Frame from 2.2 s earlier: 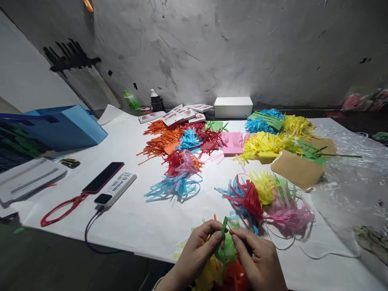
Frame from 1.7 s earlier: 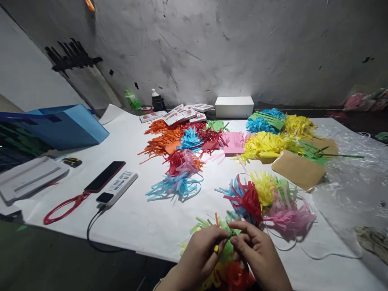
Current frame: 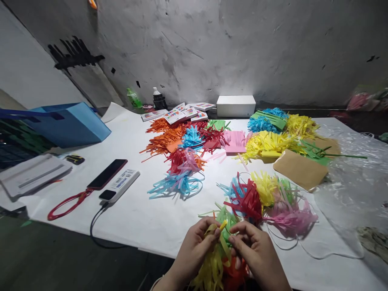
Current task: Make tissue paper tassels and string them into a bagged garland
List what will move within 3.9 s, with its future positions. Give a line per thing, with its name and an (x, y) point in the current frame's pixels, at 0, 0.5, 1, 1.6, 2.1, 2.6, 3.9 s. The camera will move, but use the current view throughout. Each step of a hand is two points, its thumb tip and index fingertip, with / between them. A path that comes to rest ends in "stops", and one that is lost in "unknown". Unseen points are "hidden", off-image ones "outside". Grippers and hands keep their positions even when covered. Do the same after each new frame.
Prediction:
green tissue tassel: (226, 221) (226, 221) (226, 221) (226, 221) (236, 226) (282, 176) (275, 175)
yellow tissue tassel: (212, 263) (213, 265) (213, 266) (211, 260) (211, 231) (279, 183) (277, 183)
orange tissue tassel: (235, 272) (235, 272) (235, 272) (235, 272) (238, 255) (300, 209) (299, 203)
multicolored tassel garland: (269, 201) (269, 201) (269, 201) (269, 201) (269, 201) (312, 173) (305, 179)
white ribbon: (287, 244) (287, 244) (287, 244) (288, 245) (315, 257) (217, 174) hidden
left hand: (221, 229)/(220, 233) (219, 241)/(226, 241) (218, 240)/(225, 242) (221, 237)/(227, 230) (198, 189)/(201, 195) (133, 163)/(134, 174) (186, 156)/(188, 156)
right hand: (228, 235)/(227, 240) (227, 234)/(224, 231) (230, 240)/(227, 224) (231, 235)/(226, 237) (237, 210)/(233, 213) (301, 164)/(288, 164) unknown

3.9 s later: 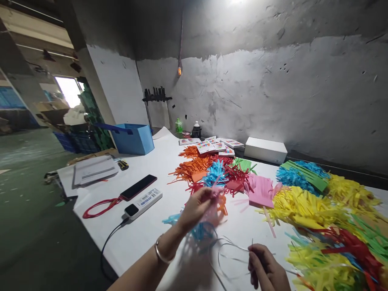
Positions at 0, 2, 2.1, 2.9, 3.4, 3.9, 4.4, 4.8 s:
pink tissue tassel: (212, 206) outside outside outside outside outside outside outside
red tissue tassel: (198, 196) (223, 258) (228, 268) outside outside outside outside outside
left hand: (215, 197)/(217, 197) (225, 251)/(225, 244) (232, 260)/(230, 250) (241, 286)/(246, 260) (236, 266)/(236, 262) (240, 271)/(238, 271) (239, 273)/(237, 280) (238, 273)/(236, 271)

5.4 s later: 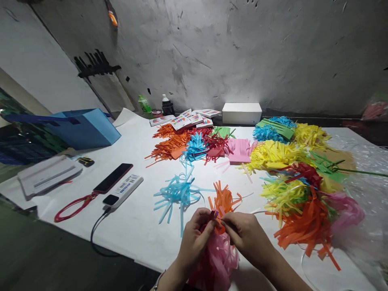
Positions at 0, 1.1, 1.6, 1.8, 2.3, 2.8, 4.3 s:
pink tissue tassel: (222, 257) (220, 259) (217, 258) (217, 257) (219, 264) (219, 265) (275, 212)
red tissue tassel: (203, 273) (201, 273) (199, 274) (199, 274) (200, 276) (198, 278) (211, 275)
white ribbon: (261, 213) (262, 212) (261, 212) (262, 212) (262, 212) (260, 213) (238, 222)
left hand: (216, 220)/(214, 218) (213, 223)/(210, 225) (210, 220)/(207, 223) (211, 221)/(210, 222) (218, 228)/(218, 225) (215, 228)/(218, 231) (234, 259)/(233, 255)
right hand: (223, 223)/(221, 232) (219, 226)/(219, 227) (230, 233)/(215, 234) (231, 231)/(216, 232) (221, 230)/(220, 226) (214, 234)/(216, 232) (237, 251)/(233, 259)

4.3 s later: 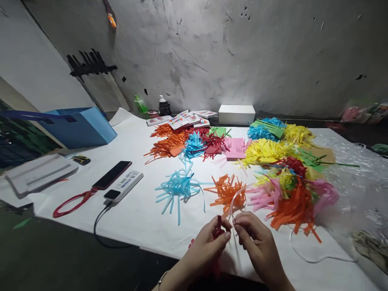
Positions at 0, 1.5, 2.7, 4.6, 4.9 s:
red tissue tassel: (213, 247) outside outside hidden hidden
blue tissue tassel: (178, 187) (178, 187) (178, 187) (247, 269) (252, 280)
white ribbon: (235, 202) (243, 236) (241, 231) (263, 214) (264, 216)
metal needle: (233, 220) (241, 264) (240, 262) (244, 235) (251, 241)
left hand: (233, 232)/(231, 230) (234, 259)/(230, 272) (241, 275)/(242, 283) (243, 249)/(244, 248) (245, 254)/(248, 259)
right hand: (235, 224)/(232, 231) (248, 278)/(241, 274) (242, 270)/(236, 274) (252, 248)/(244, 231) (258, 245)/(251, 248)

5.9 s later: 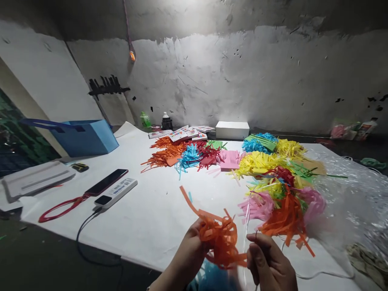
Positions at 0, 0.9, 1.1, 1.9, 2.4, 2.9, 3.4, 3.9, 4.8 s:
blue tissue tassel: (213, 276) (213, 276) (213, 276) (213, 276) (213, 276) (213, 276) (213, 276) (231, 272) (251, 174)
orange tissue tassel: (219, 237) (217, 271) (213, 281) (216, 283) (218, 276) (211, 265) (213, 261) (210, 246) (263, 201)
white ribbon: (248, 229) (246, 225) (246, 227) (245, 229) (246, 230) (245, 231) (245, 226) (209, 223) (192, 191)
metal needle: (260, 237) (237, 245) (234, 249) (233, 254) (230, 258) (231, 256) (230, 248) (194, 214) (172, 167)
left hand: (222, 232)/(220, 229) (226, 259)/(233, 256) (223, 247)/(226, 244) (224, 252)/(219, 257) (219, 254)/(219, 259) (219, 258)/(226, 268) (227, 274)/(233, 271) (187, 189)/(186, 201) (174, 164)/(175, 171)

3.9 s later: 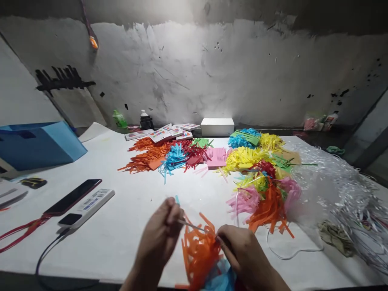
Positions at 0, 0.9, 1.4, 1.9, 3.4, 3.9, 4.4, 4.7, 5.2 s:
blue tissue tassel: (221, 276) (237, 172) (237, 172) (237, 172) (237, 172) hidden hidden hidden hidden
orange tissue tassel: (200, 251) (250, 196) (250, 196) (250, 196) (250, 196) hidden hidden hidden hidden
multicolored tassel garland: (270, 191) (270, 191) (270, 191) (270, 191) (270, 191) (264, 191) (223, 207) (196, 198) (175, 188)
white ribbon: (197, 228) (177, 198) (196, 193) (222, 194) (213, 200) (192, 204) (151, 206) (138, 208) (276, 223)
metal needle: (181, 221) (154, 175) (151, 178) (120, 180) (119, 191) stops
left hand: (171, 197)/(171, 210) (154, 171)/(156, 178) (155, 177)/(158, 185) (120, 176)/(121, 176) (220, 243)/(227, 233) (152, 194)/(151, 196) (202, 191)/(194, 199) (179, 182)/(172, 184) (132, 167)/(114, 177)
right hand: (221, 235)/(220, 245) (177, 201)/(175, 189) (165, 197)/(165, 204) (261, 174)/(259, 180) unknown

